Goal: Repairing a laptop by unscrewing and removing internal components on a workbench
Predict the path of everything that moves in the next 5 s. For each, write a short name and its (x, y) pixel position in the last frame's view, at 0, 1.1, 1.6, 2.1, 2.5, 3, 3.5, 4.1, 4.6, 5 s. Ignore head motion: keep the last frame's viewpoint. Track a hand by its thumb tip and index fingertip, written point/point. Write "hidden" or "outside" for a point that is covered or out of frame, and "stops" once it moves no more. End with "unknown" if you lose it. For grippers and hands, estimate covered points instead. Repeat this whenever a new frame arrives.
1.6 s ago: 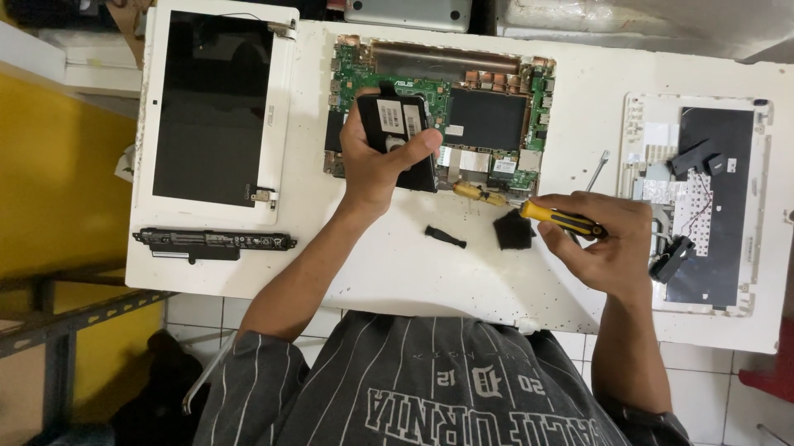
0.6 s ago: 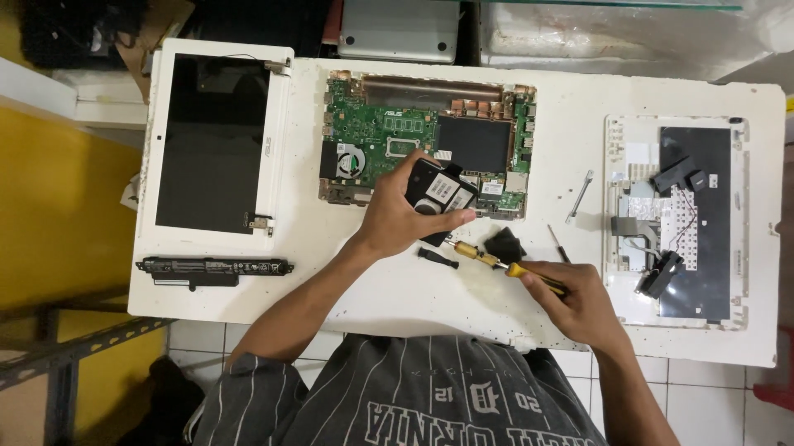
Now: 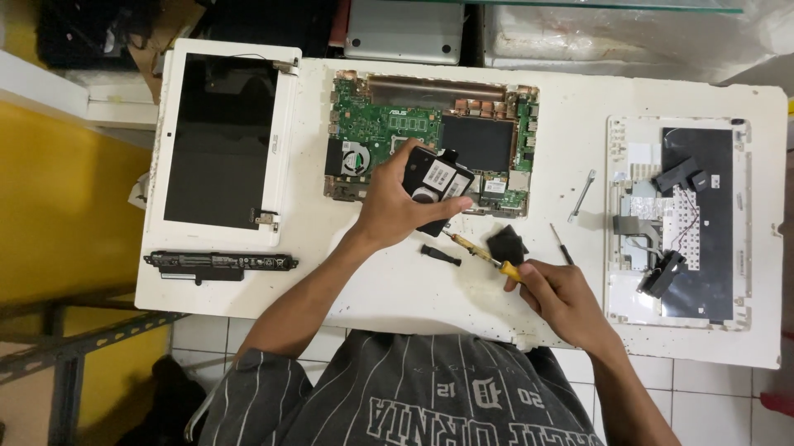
black hard drive with white labels: (435, 190) (436, 191) (428, 185) (428, 187) (429, 188) (418, 178) stops
yellow and black screwdriver: (510, 270) (505, 277) (505, 272) (495, 270) (494, 269) (487, 260) (491, 260) (495, 261) (493, 258) (510, 257)
left hand: (469, 202)/(439, 165) (465, 208)/(442, 174) (461, 198)/(435, 158) (459, 200)/(437, 160) (457, 198)/(430, 146) (449, 194)/(416, 159) stops
right hand: (526, 265)/(511, 297) (501, 287)/(512, 274) (503, 284)/(512, 263) (491, 282)/(495, 259) (497, 282)/(487, 261) (493, 270)/(480, 256) (498, 265)/(490, 257) (505, 264)/(500, 259) (492, 262)/(498, 253) (507, 261)/(519, 253)

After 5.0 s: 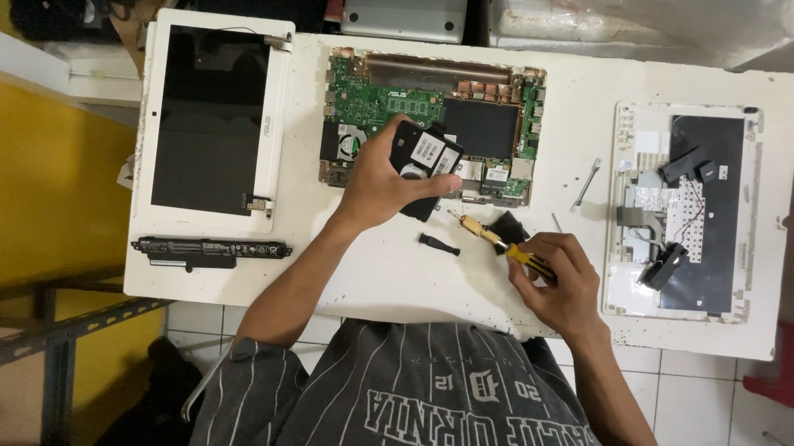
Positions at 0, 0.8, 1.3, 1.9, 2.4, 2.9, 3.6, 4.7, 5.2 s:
black hard drive with white labels: (424, 166) (476, 250) (471, 256) stops
yellow and black screwdriver: (514, 251) (595, 249) (564, 257) (575, 265) (601, 264) (636, 261) (496, 237) (437, 201) (428, 176)
left hand: (458, 186)/(424, 151) (484, 281)/(506, 235) (478, 286)/(521, 228) (516, 239)/(520, 193) (559, 201)/(564, 189) (585, 192)/(605, 172) (483, 218)/(490, 206) (428, 187)/(434, 173) (422, 167)/(428, 153)
right hand: (510, 256)/(523, 247) (589, 256)/(606, 252) (554, 263)/(571, 253) (566, 271)/(584, 259) (594, 264)/(614, 260) (627, 264)/(645, 262) (528, 250)/(528, 236) unknown

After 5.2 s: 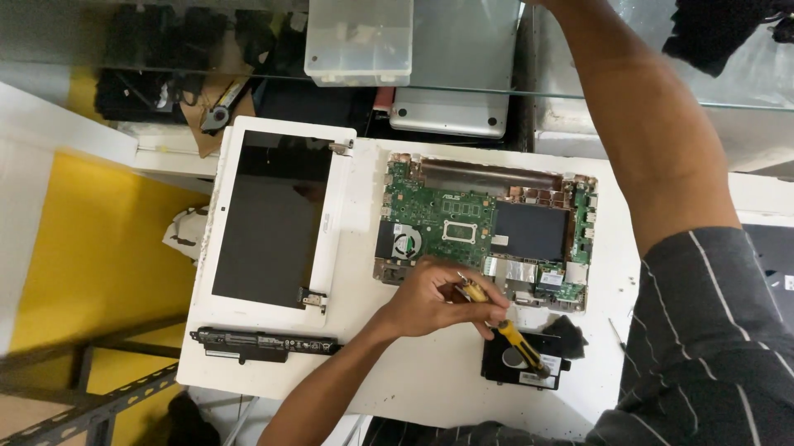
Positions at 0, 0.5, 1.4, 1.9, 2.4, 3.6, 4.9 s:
black hard drive with white labels: (522, 358) (522, 358) (519, 362) (523, 354) (475, 286) stops
yellow and black screwdriver: (506, 328) (508, 340) (656, 352) (673, 347) (591, 402) (578, 384) (570, 387)
left hand: (499, 318)/(504, 303) (494, 325)/(500, 313) (543, 439)/(570, 378) (528, 421)/(583, 359) (506, 370)/(512, 284) (505, 335)/(512, 283) (516, 337)/(522, 293)

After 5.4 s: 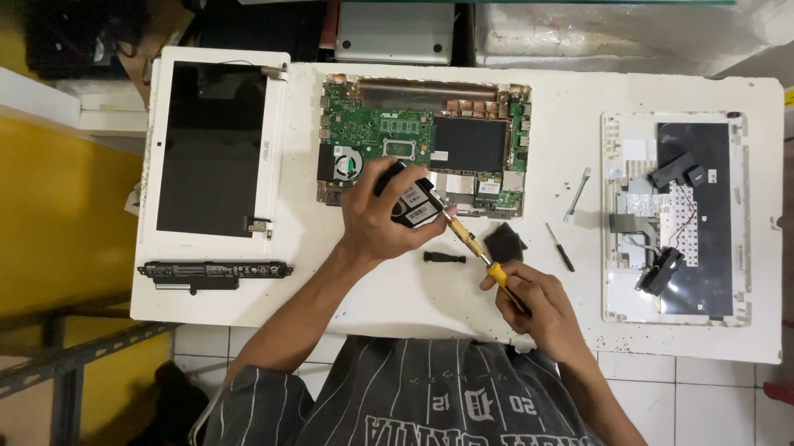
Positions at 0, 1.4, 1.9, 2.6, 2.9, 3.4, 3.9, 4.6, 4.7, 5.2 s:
black hard drive with white labels: (409, 196) (428, 206) (437, 212) (431, 207) (429, 205) (426, 204) stops
yellow and black screwdriver: (495, 271) (513, 277) (522, 283) (515, 276) (514, 273) (514, 271) (515, 273) (514, 275) (513, 276) (516, 281)
left hand: (444, 206)/(423, 169) (455, 219)/(445, 185) (466, 226)/(454, 190) (458, 219)/(446, 184) (458, 217)/(444, 180) (459, 217)/(440, 178) (459, 219)/(442, 182) stops
right hand: (513, 281)/(486, 287) (534, 279)/(505, 299) (529, 297)/(518, 294) (531, 280)/(516, 269) (513, 286)/(517, 267) (509, 279)/(514, 269) (507, 286)/(521, 273) (505, 285)/(523, 276) (504, 286)/(521, 275) (508, 292)/(525, 282)

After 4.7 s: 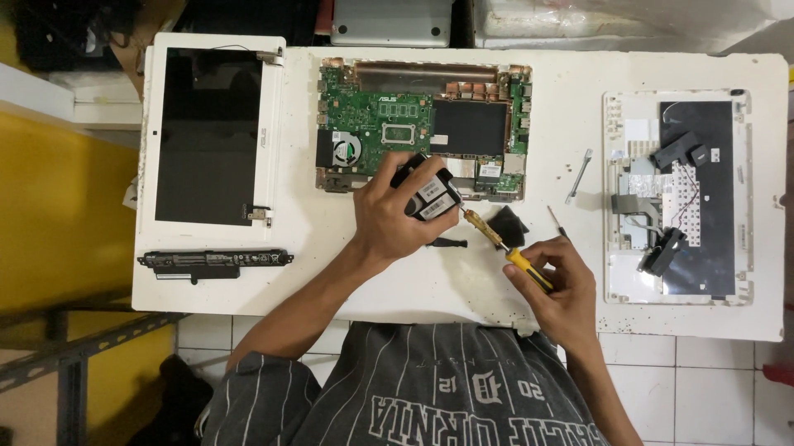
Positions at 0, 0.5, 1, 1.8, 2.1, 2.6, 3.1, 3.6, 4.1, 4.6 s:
black hard drive with white labels: (426, 188) (423, 188) (430, 207) (432, 216) (433, 219) (437, 223) (443, 226) (460, 255) (456, 254) (454, 259)
yellow and black screwdriver: (515, 256) (518, 262) (530, 234) (515, 235) (515, 236) (520, 238) (544, 236) (600, 239) (569, 230) (534, 252)
thin metal drive bracket: hidden hidden (464, 219) (471, 229) (473, 231) (476, 233) (486, 230) (535, 218) (503, 225) (475, 264)
left hand: (462, 200)/(440, 166) (461, 202)/(440, 165) (470, 219)/(448, 185) (474, 235)/(453, 202) (477, 236)/(459, 208) (480, 240)/(464, 211) (487, 248)/(477, 208) (487, 279)/(510, 231) (489, 287)/(493, 234) (493, 255)/(503, 243)
right hand: (506, 266)/(523, 255) (510, 273)/(527, 262) (485, 243)/(491, 234) (468, 240)/(472, 233) (469, 241)/(475, 233) (474, 243)/(479, 236) (502, 235)/(502, 235) (561, 229)/(567, 227) (532, 231)/(535, 229) (491, 267)/(500, 264)

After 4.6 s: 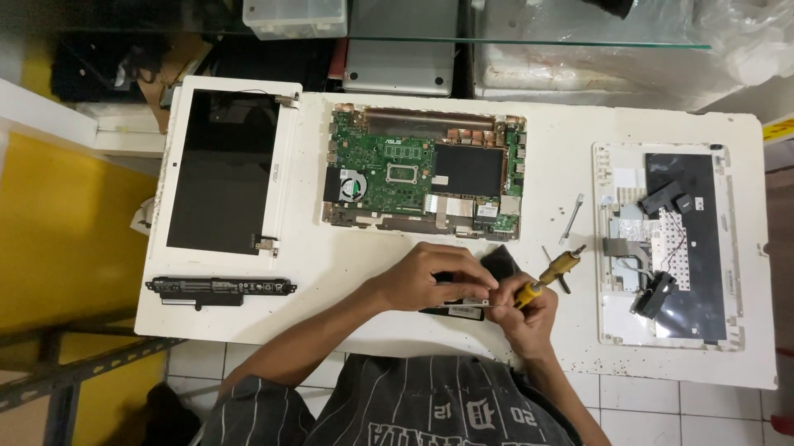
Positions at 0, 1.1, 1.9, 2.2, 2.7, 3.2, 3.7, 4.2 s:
yellow and black screwdriver: (530, 291) (524, 279) (524, 282) (523, 280) (548, 283) (626, 296) (636, 298) (645, 293)
thin metal drive bracket: (474, 301) (473, 312) hidden hidden hidden (564, 290) (571, 290) (588, 284)
left hand: (491, 294)/(500, 283) (489, 289)/(490, 283) (489, 289)/(493, 285) (488, 289)/(489, 281) (498, 281)/(496, 275) (580, 225)/(571, 224) (585, 215)/(576, 213) (571, 292)/(563, 290)
right hand: (489, 305)/(497, 302) (488, 288)/(488, 285) (489, 288)/(488, 286) (488, 286)/(489, 286) (517, 290)/(516, 289) (594, 283)/(590, 282) (608, 285)/(602, 281) (621, 281)/(613, 288)

